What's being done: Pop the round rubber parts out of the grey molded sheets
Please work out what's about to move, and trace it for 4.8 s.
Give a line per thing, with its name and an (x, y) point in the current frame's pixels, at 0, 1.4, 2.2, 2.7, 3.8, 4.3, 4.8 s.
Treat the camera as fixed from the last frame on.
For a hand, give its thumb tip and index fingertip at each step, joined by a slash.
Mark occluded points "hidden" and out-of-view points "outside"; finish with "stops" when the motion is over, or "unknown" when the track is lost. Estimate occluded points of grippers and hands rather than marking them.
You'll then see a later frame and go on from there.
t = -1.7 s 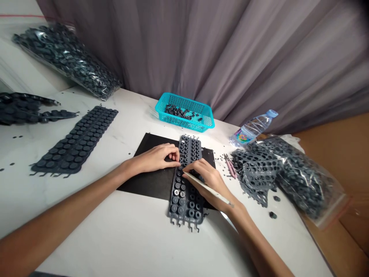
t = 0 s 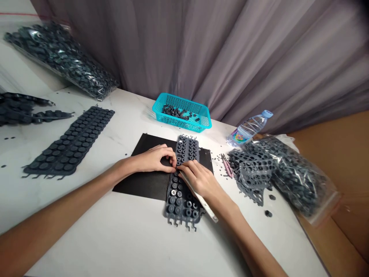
white craft knife: (199, 198) (207, 189) (227, 172) (221, 175) (209, 190) (205, 199) (229, 169)
grey molded rubber sheet with round parts: (185, 181) (186, 181) (187, 181) (187, 176) (188, 173) stops
left hand: (175, 170)/(173, 167) (178, 173)/(181, 167) (178, 173)/(178, 170) (180, 168)/(178, 165) (181, 172)/(180, 169) (183, 173)/(181, 168) (179, 173)/(180, 168)
right hand: (180, 174)/(178, 168) (188, 176)/(188, 175) (220, 162)/(218, 160) (207, 161)/(206, 158) (187, 178)/(189, 176) (186, 174)/(186, 171) (220, 159)/(220, 154)

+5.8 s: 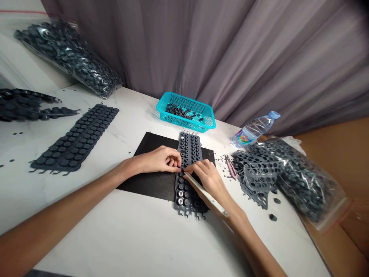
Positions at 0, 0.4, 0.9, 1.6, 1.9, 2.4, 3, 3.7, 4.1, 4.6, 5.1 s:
white craft knife: (206, 194) (202, 199) (204, 197) (228, 178) (219, 190) (218, 190) (213, 199) (232, 182) (222, 190) (221, 190) (216, 192)
right hand: (185, 176)/(185, 171) (185, 174)/(180, 168) (185, 174)/(182, 168) (208, 166)/(207, 160) (195, 178)/(194, 177) (195, 180)/(194, 180) (191, 179)/(187, 175) (210, 168)/(209, 169) (199, 177)/(197, 178) (199, 178)/(197, 178) (194, 181)/(193, 179)

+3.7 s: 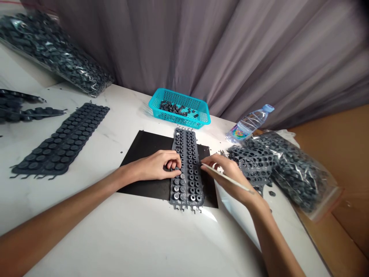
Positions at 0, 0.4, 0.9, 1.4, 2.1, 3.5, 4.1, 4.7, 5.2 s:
white craft knife: (227, 178) (217, 186) (216, 186) (211, 188) (218, 182) (204, 198) (203, 200) (216, 186) (214, 188)
left hand: (180, 173)/(179, 169) (178, 164)/(180, 165) (175, 164)/(179, 166) (180, 170)/(179, 168) (178, 173)/(179, 169) (179, 171)/(180, 169) (178, 172)/(182, 167) (179, 170)/(182, 168) (167, 153)/(163, 164)
right hand: (205, 165)/(204, 165) (194, 175)/(192, 175) (193, 175)/(191, 175) (189, 178)/(188, 177) (199, 162)/(196, 157) (185, 175)/(184, 171) (189, 169)/(188, 166) (193, 175)/(192, 174) (192, 177)/(190, 175)

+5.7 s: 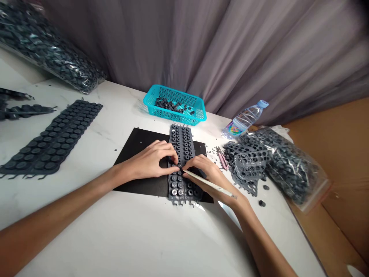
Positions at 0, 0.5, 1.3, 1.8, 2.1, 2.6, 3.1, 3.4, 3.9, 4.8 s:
white craft knife: (210, 184) (205, 191) (209, 185) (208, 187) (206, 199) (209, 186) (206, 190) (205, 195) (205, 198) (209, 185)
left hand: (178, 168)/(175, 163) (178, 170)/(177, 164) (177, 172)/(177, 165) (178, 171)/(177, 165) (177, 171)/(176, 165) (177, 173)/(173, 166) (177, 172)/(174, 166) (177, 172)/(174, 166) (177, 173)/(174, 166) (170, 168)/(175, 165)
right hand: (186, 175)/(184, 172) (186, 173)/(180, 167) (187, 174)/(185, 173) (187, 173)/(184, 172) (185, 173)/(180, 168) (187, 173)/(183, 171) (185, 173)/(183, 170) (185, 173)/(180, 167) (185, 172)/(182, 167) (189, 167)/(188, 165)

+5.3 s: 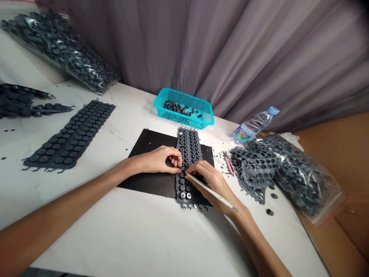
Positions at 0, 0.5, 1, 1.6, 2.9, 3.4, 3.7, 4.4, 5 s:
white craft knife: (210, 192) (204, 202) (227, 179) (213, 194) (206, 206) (234, 175) (222, 191) (217, 192) (214, 206)
right hand: (189, 177)/(188, 176) (187, 174)/(184, 171) (221, 166)/(221, 164) (192, 174)/(192, 174) (184, 177)/(182, 173) (221, 162)/(221, 149) (196, 178)/(195, 177) (195, 180)/(192, 178) (191, 178)/(188, 174)

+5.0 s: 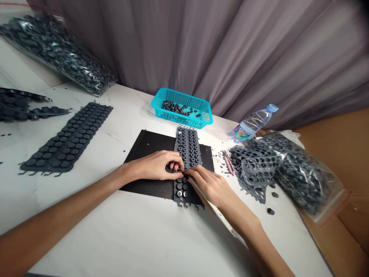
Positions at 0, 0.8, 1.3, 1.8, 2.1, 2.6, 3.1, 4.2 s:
white craft knife: (213, 207) (218, 194) (213, 202) (212, 205) (223, 188) (219, 195) (214, 199) (215, 201)
right hand: (190, 178)/(187, 174) (194, 181)/(190, 181) (194, 179)/(186, 174) (191, 180)/(186, 175) (202, 166)/(200, 160) (193, 183)/(190, 180) (191, 181)/(187, 174) (191, 174)/(188, 170)

